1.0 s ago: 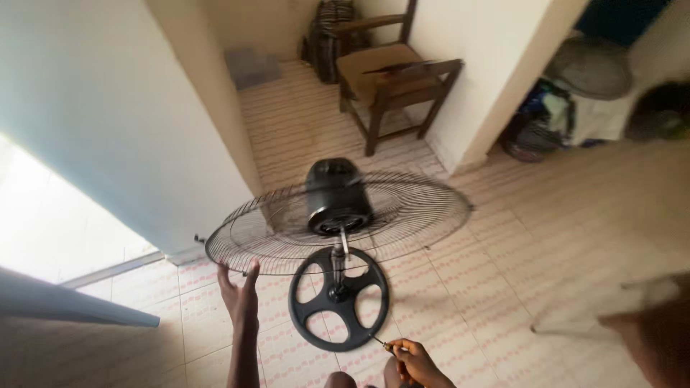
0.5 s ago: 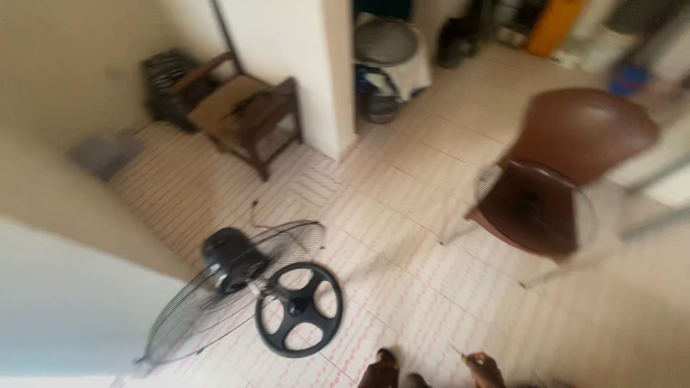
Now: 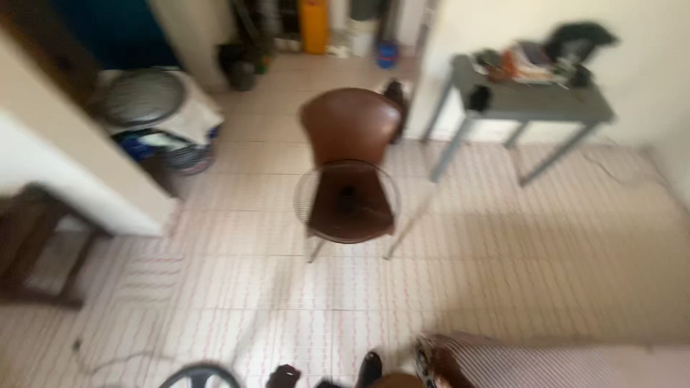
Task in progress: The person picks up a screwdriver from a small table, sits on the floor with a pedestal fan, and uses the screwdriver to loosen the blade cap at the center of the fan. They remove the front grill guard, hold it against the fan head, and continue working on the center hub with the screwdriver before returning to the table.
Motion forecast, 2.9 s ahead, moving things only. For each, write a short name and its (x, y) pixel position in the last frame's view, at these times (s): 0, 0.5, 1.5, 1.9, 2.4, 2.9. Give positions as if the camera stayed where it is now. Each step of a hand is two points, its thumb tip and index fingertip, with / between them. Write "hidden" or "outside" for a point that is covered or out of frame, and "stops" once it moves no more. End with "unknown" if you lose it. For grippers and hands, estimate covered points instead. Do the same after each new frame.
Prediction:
small screwdriver: (416, 341) (488, 305) (541, 211) (544, 182) (528, 140) (523, 121)
left hand: (314, 358)/(309, 351) (385, 278)/(377, 275) (469, 194)/(462, 198) (484, 175)/(478, 178) (484, 118)/(478, 118) (488, 110)/(483, 109)
right hand: (424, 342)/(430, 340) (487, 296)/(493, 304) (539, 211)/(547, 213) (544, 183)/(549, 183) (528, 141)/(530, 143) (519, 118)/(522, 124)

